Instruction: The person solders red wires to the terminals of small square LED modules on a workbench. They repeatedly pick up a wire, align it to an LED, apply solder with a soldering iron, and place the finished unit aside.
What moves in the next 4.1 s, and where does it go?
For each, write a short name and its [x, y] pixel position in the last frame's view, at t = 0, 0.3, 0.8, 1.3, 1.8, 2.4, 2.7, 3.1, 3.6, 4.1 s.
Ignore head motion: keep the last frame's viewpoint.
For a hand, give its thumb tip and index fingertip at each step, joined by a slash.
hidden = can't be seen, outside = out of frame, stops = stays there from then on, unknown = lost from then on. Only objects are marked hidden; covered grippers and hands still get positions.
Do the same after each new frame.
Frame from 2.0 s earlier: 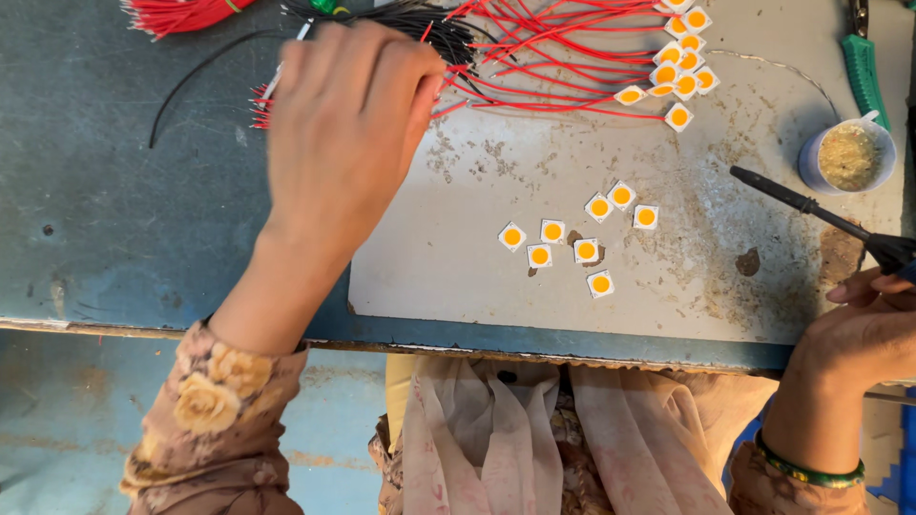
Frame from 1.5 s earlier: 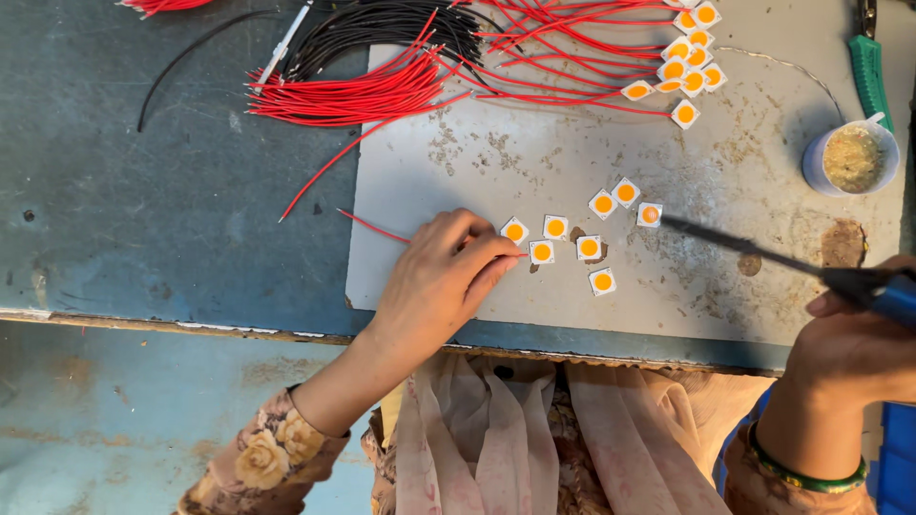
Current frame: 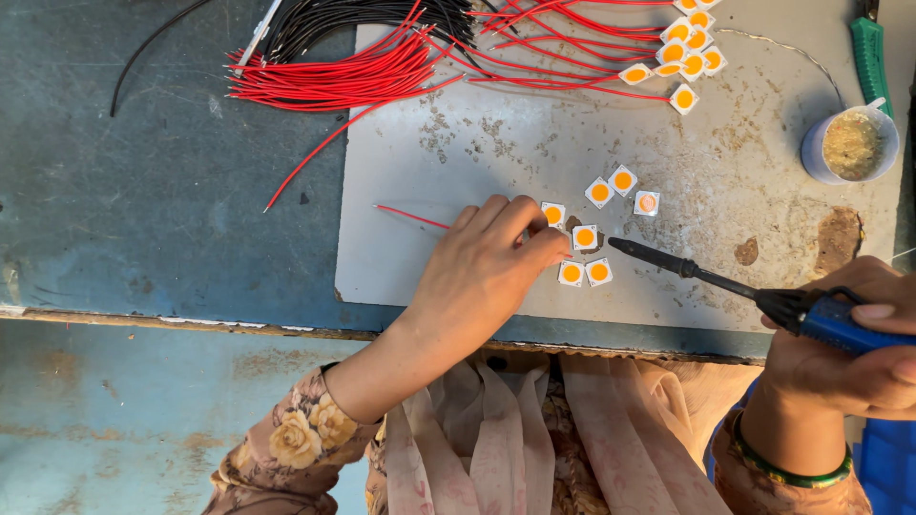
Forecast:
blue soldering iron: [794, 310] [797, 311] [781, 314] [715, 300] [704, 299] [692, 313] [785, 305] [885, 228] [888, 238] [867, 248]
square LED module: [571, 273] [574, 270] [560, 251] [560, 251] [560, 251] [560, 251] [560, 251] [557, 251] [652, 140] [658, 133]
red wire: [447, 226] [467, 263] [409, 264] [417, 275] [419, 272] [418, 271] [418, 271] [418, 270] [499, 87] [551, 114]
left hand: [546, 270]/[554, 258] [552, 300]/[562, 288] [523, 274]/[523, 260] [535, 275]/[533, 262] [535, 272]/[531, 263] [539, 268]/[528, 262] [538, 268]/[529, 260] [534, 268]/[528, 259] [622, 141]/[612, 128] [531, 192]/[565, 180]
right hand: [905, 361]/[842, 308] [913, 359]/[845, 313] [883, 352]/[842, 311] [738, 329]/[749, 274] [714, 318]/[737, 273] [702, 327]/[738, 298] [888, 337]/[845, 315] outside/[857, 297] outside outside/[847, 285]

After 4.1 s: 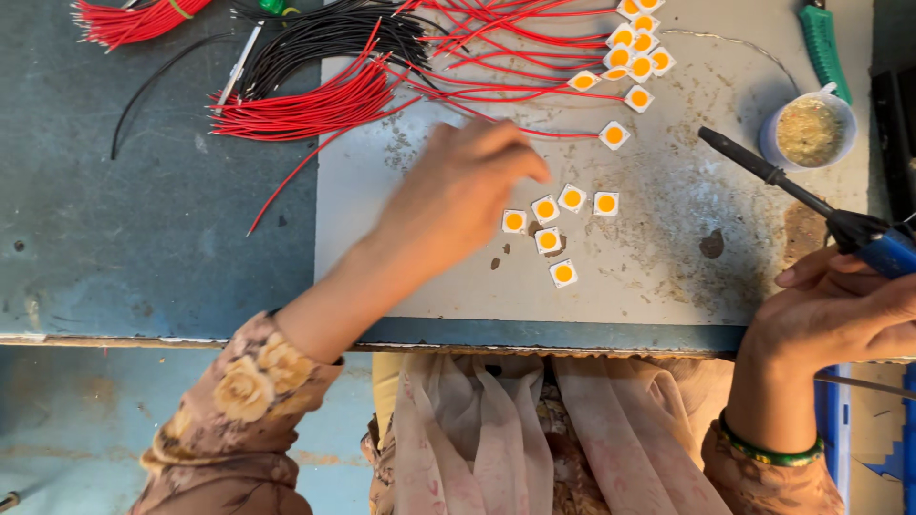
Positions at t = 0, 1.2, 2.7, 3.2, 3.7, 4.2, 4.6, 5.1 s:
blue soldering iron: [859, 233] [846, 224] [740, 268] [730, 257] [744, 269] [749, 275] [716, 292] [666, 287]
square LED module: [476, 221] [476, 221] [476, 221] [498, 248] [515, 252] [522, 259] stops
red wire: hidden hidden [345, 273] [388, 291] [397, 299] [393, 293] [383, 281] [389, 279]
left hand: [505, 199]/[535, 185] [505, 230]/[504, 201] [456, 241]/[451, 230] [500, 282]/[489, 274] [508, 290]/[494, 282] [509, 285]/[497, 277] [500, 268]/[493, 261] [497, 271]/[496, 260]
right hand: outside/[843, 272] outside/[839, 265] [835, 313]/[783, 257] [819, 297]/[779, 247] [839, 320]/[798, 261] [851, 324]/[795, 270] [796, 318]/[779, 288] [708, 315]/[729, 264]

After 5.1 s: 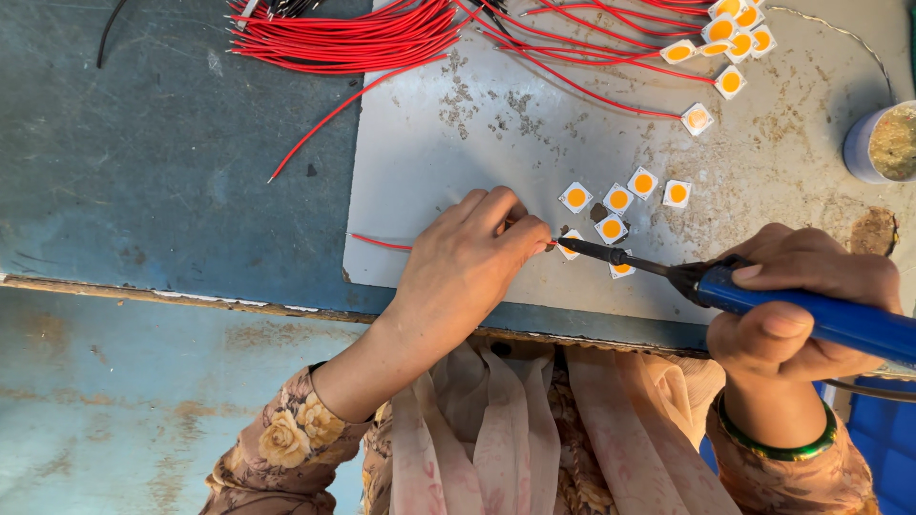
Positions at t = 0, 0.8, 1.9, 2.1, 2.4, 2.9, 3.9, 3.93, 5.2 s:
blue soldering iron: [723, 289] [710, 296] [693, 323] [709, 316] [769, 312] [864, 290] [845, 246] [850, 250] [732, 247]
square LED module: [571, 245] [571, 245] [571, 245] [571, 245] [571, 245] [575, 235] [673, 140] stops
red wire: [406, 248] [409, 245] [420, 237] [420, 237] [421, 236] [413, 226] [559, 108] stops
red wire: [349, 102] [349, 102] [349, 102] [349, 102] [349, 102] [349, 102] [278, 168] [278, 167] [551, 200]
left hand: [534, 252]/[535, 241] [533, 252]/[535, 241] [527, 251]/[538, 235] [528, 251]/[541, 233] [523, 251]/[541, 233] [532, 240]/[538, 227] [414, 76]/[400, 63] [416, 71]/[400, 58] [543, 210]/[532, 199]
right hand: [778, 325]/[788, 272] [736, 315]/[755, 268] [694, 328]/[736, 288] [736, 340]/[771, 299] [846, 345]/[833, 302] outside/[864, 318] outside/[854, 299] outside/[857, 302] [801, 264]/[806, 227]

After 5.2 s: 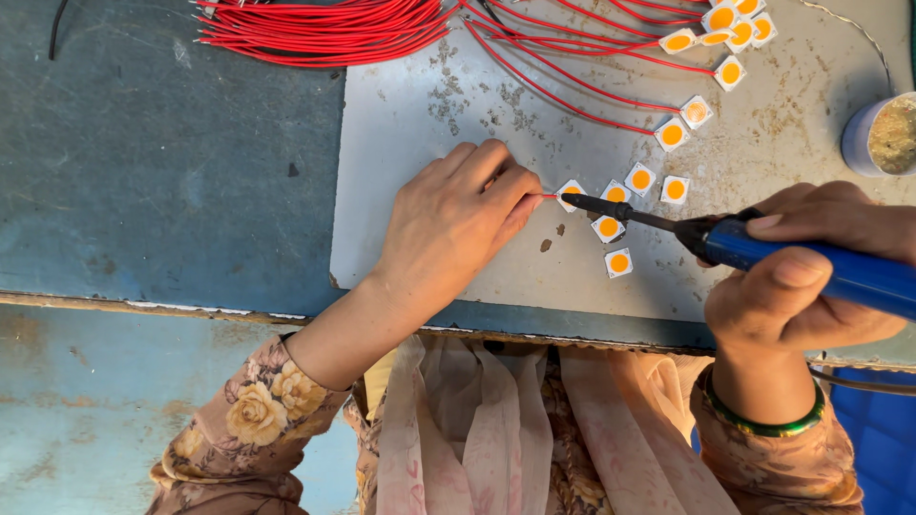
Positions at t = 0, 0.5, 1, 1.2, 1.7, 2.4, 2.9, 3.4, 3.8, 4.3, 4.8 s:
blue soldering iron: [730, 243] [722, 238] [696, 224] [695, 222] [719, 229] [700, 230] [715, 221] [691, 209] [714, 209] [694, 235] [881, 222]
right hand: [802, 263]/[803, 221] [774, 253]/[804, 208] [765, 247]/[796, 206] [761, 239]/[793, 203] [772, 234]/[803, 201] [763, 225]/[788, 203] [767, 215]/[788, 195] [724, 194]/[748, 198] [772, 196]/[789, 185] [752, 244]/[764, 231] outside/[885, 275]

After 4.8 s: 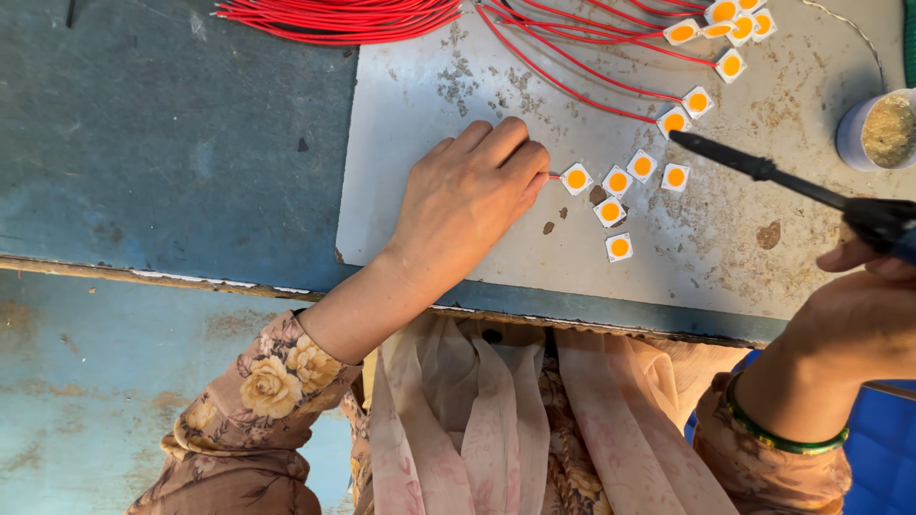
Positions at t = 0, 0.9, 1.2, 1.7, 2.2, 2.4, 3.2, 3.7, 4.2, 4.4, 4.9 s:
blue soldering iron: [873, 222] [880, 250] [870, 255] [861, 246] [848, 234] [846, 222] [850, 225] [853, 225] [855, 230] [870, 239] [838, 293]
square LED module: [673, 122] [673, 122] [698, 112] [737, 53] stops
square LED module: [575, 179] [663, 126] [666, 128] [706, 54] [714, 52] stops
red wire: [590, 73] [590, 73] [590, 92] hidden hidden hidden hidden hidden hidden hidden hidden
red wire: [560, 87] [560, 87] [727, 98] hidden hidden hidden hidden hidden hidden hidden hidden
red wire: [552, 176] [446, 136] [608, 124] [641, 56] [587, 54] stops
small bunch of red wires: hidden hidden hidden hidden hidden outside outside outside outside [532, 171] [542, 278]
left hand: [539, 183]/[527, 174] [622, 120]/[610, 108] [617, 117]/[619, 91] [608, 104]/[617, 82] [508, 109]/[517, 59] [389, 28]/outside outside outside outside [530, 170]/[536, 158] [557, 286]/[552, 272]
right hand: outside/[877, 274] outside/[904, 271] outside/[890, 276] outside/[873, 271] [912, 277]/[854, 257] [902, 267]/[822, 263] [913, 261]/[861, 240] [911, 265]/[827, 264] outside/[853, 252] outside/[890, 263] outside/[881, 304]

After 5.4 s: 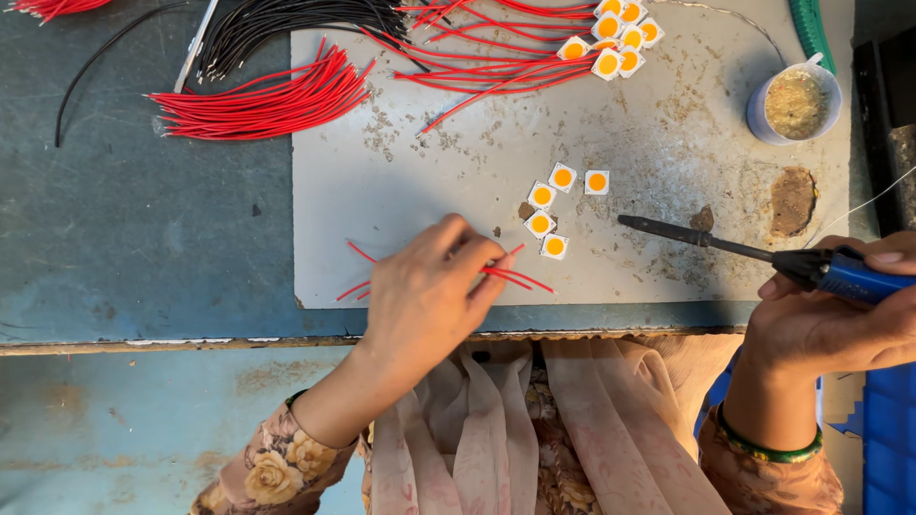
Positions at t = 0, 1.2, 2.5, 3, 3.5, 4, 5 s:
blue soldering iron: [816, 269] [706, 284] [700, 282] [707, 281] [693, 275] [679, 301] [812, 241]
small bunch of red wires: [487, 270] [512, 287] [515, 285] [514, 282] [514, 281] [517, 271] [509, 269]
left hand: [510, 265]/[494, 262] [527, 281]/[523, 265] [531, 276]/[523, 266] [533, 273]/[525, 258] [533, 271]/[522, 261] [530, 261]/[517, 257] [519, 269]/[515, 256]
right hand: outside/[864, 268] [767, 314]/[769, 266] [758, 315]/[771, 264] [768, 300]/[774, 259] [742, 303]/[754, 248] [718, 326]/[738, 275] [906, 283]/[870, 240]

